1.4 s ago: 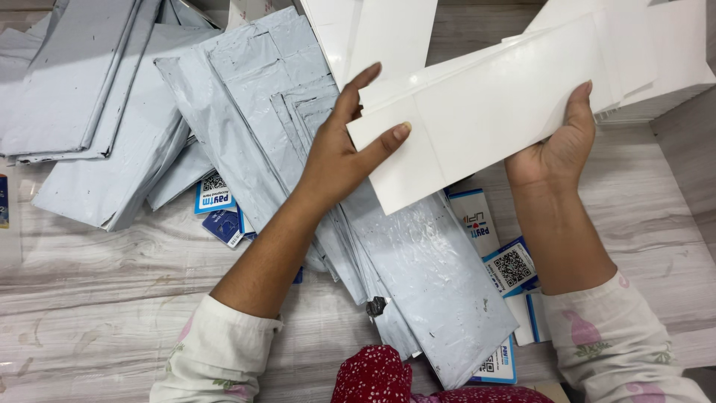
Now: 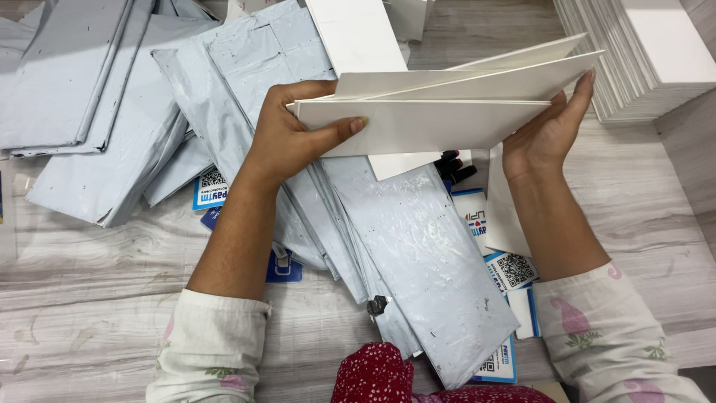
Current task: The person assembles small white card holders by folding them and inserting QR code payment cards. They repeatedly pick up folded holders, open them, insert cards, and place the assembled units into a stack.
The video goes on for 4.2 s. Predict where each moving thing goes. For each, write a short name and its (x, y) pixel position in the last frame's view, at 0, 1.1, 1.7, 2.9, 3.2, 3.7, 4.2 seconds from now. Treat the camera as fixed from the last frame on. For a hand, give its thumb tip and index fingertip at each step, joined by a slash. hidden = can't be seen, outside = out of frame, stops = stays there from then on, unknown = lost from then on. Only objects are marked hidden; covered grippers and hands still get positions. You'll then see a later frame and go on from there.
bunch of white rectangular boards: (431, 112) (413, 115) (415, 115) (439, 113) (623, 27) (699, 47) (701, 34)
left hand: (361, 124)/(357, 99) (306, 65)/(312, 96) (293, 66)/(304, 94) (318, 87)/(289, 74) (276, 63)/(285, 42) (287, 76)/(311, 67) (289, 79)/(312, 70)
right hand: (594, 79)/(541, 71) (544, 76)/(524, 92) (569, 91)/(518, 111) (557, 102)/(541, 130) outside/(684, 42) outside outside

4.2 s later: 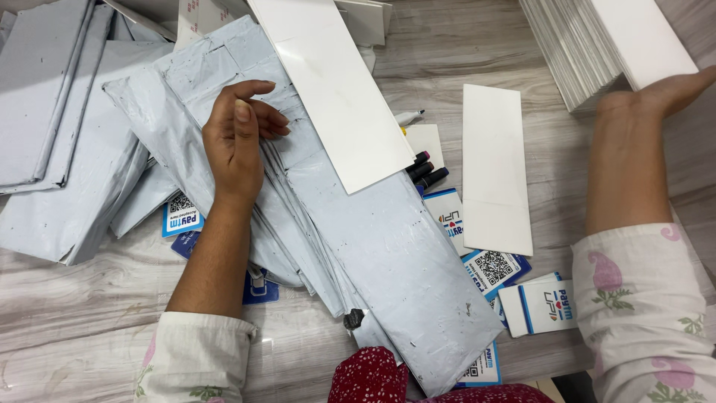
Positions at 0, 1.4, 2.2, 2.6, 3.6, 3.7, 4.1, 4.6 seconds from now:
bunch of white rectangular boards: (640, 34) (575, 55) stops
single white rectangular board: (496, 168) (508, 173) (358, 121) (341, 150) (430, 77) (436, 66) (363, 63) (344, 102)
few glossy white boards: (331, 87) (331, 87) (289, 73) (302, 89) (458, 89) (465, 81) (386, 71) (352, 76)
left hand: (243, 103)/(270, 92) (267, 111)/(284, 102) (329, 129)/(294, 72) (381, 170)/(342, 81) (340, 118)/(316, 98) (354, 127)/(350, 115) (303, 104)/(300, 93) (281, 122)/(271, 104)
right hand: outside/(676, 49) (472, 157)/(486, 87) (379, 67)/(375, 67) (370, 71)/(355, 65) (475, 77)/(452, 58) (483, 68)/(454, 52) (479, 43)/(454, 33) (530, 54)/(464, 45)

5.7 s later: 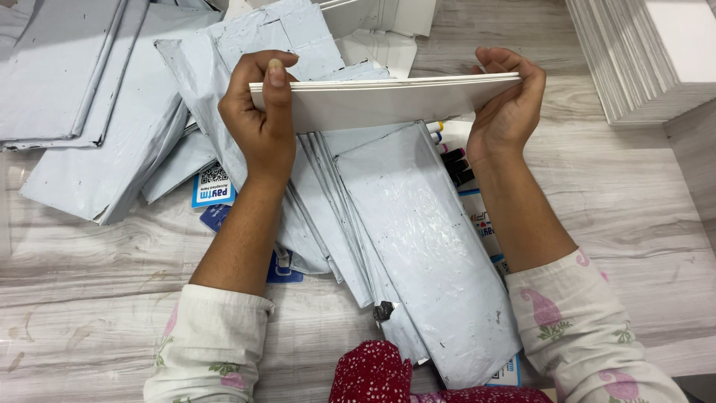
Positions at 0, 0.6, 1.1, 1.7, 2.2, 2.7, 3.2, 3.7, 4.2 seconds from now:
single white rectangular board: (386, 105) (387, 95) (525, 31) (699, 52) (696, 40) (682, 40) stops
few glossy white boards: (386, 92) (386, 87) (523, 32) (697, 53) (694, 41) hidden hidden hidden hidden
bundle of grey plastic-wrapped packets: (423, 252) (423, 252) (423, 252) (423, 252) (423, 252) (423, 252) (411, 237) (387, 174) (392, 164)
left hand: (277, 65)/(290, 64) (306, 76)/(274, 66) (279, 57)/(210, 21) (302, 76)/(283, 45) (305, 77)/(297, 58) (314, 78)/(312, 69) (394, 248)/(385, 180) (360, 140)/(320, 92) (399, 152)/(348, 92)
right hand: (528, 63)/(496, 52) (540, 55)/(493, 53) (649, 23)/(625, 13) outside outside (649, 81)/(645, 56) (423, 306)/(421, 202) (398, 153)/(438, 90) (430, 133)/(448, 78)

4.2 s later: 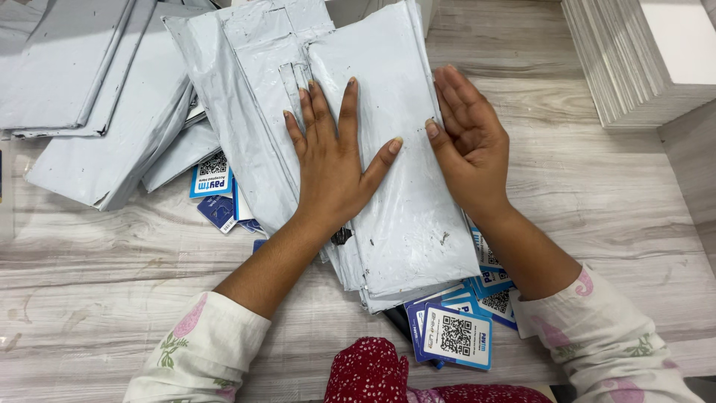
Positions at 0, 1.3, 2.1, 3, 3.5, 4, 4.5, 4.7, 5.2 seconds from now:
bundle of grey plastic-wrapped packets: (392, 157) (399, 159) (412, 146) (410, 151) (432, 143) (503, 85) (459, 75) (437, 76) (424, 114)
left hand: (399, 146)/(350, 84) (412, 131)/(378, 79) (399, 147)/(357, 65) (395, 146)/(361, 88) (399, 152)/(374, 108) (387, 120)/(347, 100) (336, 91)/(312, 66) (309, 77)/(281, 50) (340, 91)/(300, 42)
right hand: (431, 127)/(451, 72) (417, 133)/(427, 92) (445, 113)/(451, 85) (450, 109)/(440, 106) (469, 100)/(461, 96) (568, 81)/(546, 60) (602, 78)/(564, 49) (602, 73)/(570, 54) (611, 84)/(583, 59)

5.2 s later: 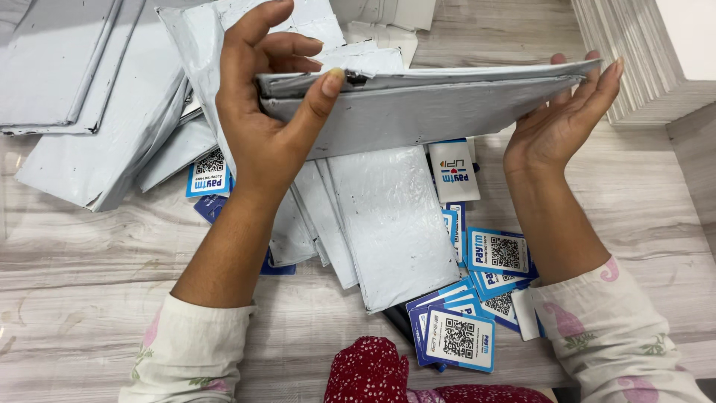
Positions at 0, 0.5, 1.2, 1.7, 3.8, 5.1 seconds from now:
bundle of grey plastic-wrapped packets: (425, 110) (420, 111) (411, 114) (405, 118) outside outside
left hand: (338, 87)/(296, 36) (340, 89)/(325, 92) (328, 77)/(293, 43) (341, 132)/(331, 105) outside (393, 20)/outside
right hand: (618, 79)/(590, 53) (591, 67)/(557, 48) (562, 70)/(546, 60) (561, 70)/(539, 78) outside outside

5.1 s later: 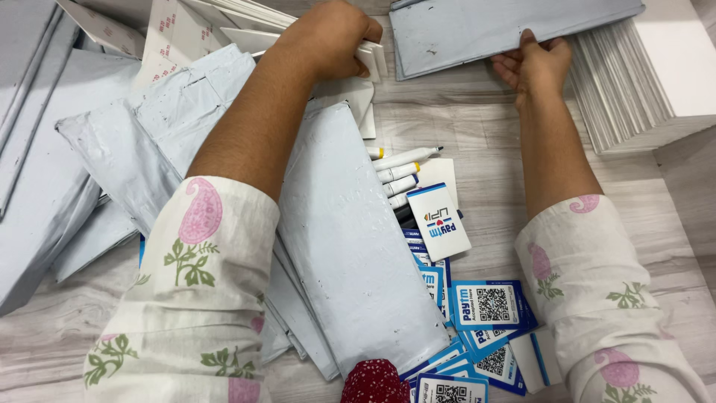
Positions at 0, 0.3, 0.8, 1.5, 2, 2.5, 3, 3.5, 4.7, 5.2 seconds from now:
bundle of grey plastic-wrapped packets: (509, 28) (466, 29) (467, 32) (483, 31) (463, 93) stops
second bundle of grey plastic-wrapped packets: (347, 241) (347, 241) (347, 241) (347, 241) (347, 241) (352, 234) (351, 212) (382, 198) (364, 152) (357, 177)
wide grey plastic-wrapped packets: (168, 146) (168, 146) (168, 146) (168, 146) (168, 146) (168, 146) (213, 206) (285, 265) stops
bunch of folded white card holders: (308, 39) (304, 40) (307, 38) (305, 35) (293, 44) (307, 78) stops
left hand: (357, 77)/(373, 46) (356, 80)/(369, 49) (359, 73)/(372, 47) (363, 73)/(373, 45) (377, 91)/(381, 19) (360, 306)/(327, 229) (365, 233)/(315, 179) (346, 220)/(300, 150) (258, 191)/(202, 145) (261, 197)/(238, 162)
right hand: (529, 31)/(530, 37) (481, 50)/(473, 54) (408, 75)/(414, 25) (416, 75)/(391, 53) (416, 201)/(418, 174) (393, 219)/(393, 188) (378, 212)/(374, 178) (403, 198)/(408, 170) (546, 141)/(479, 127) (520, 151)/(487, 133)

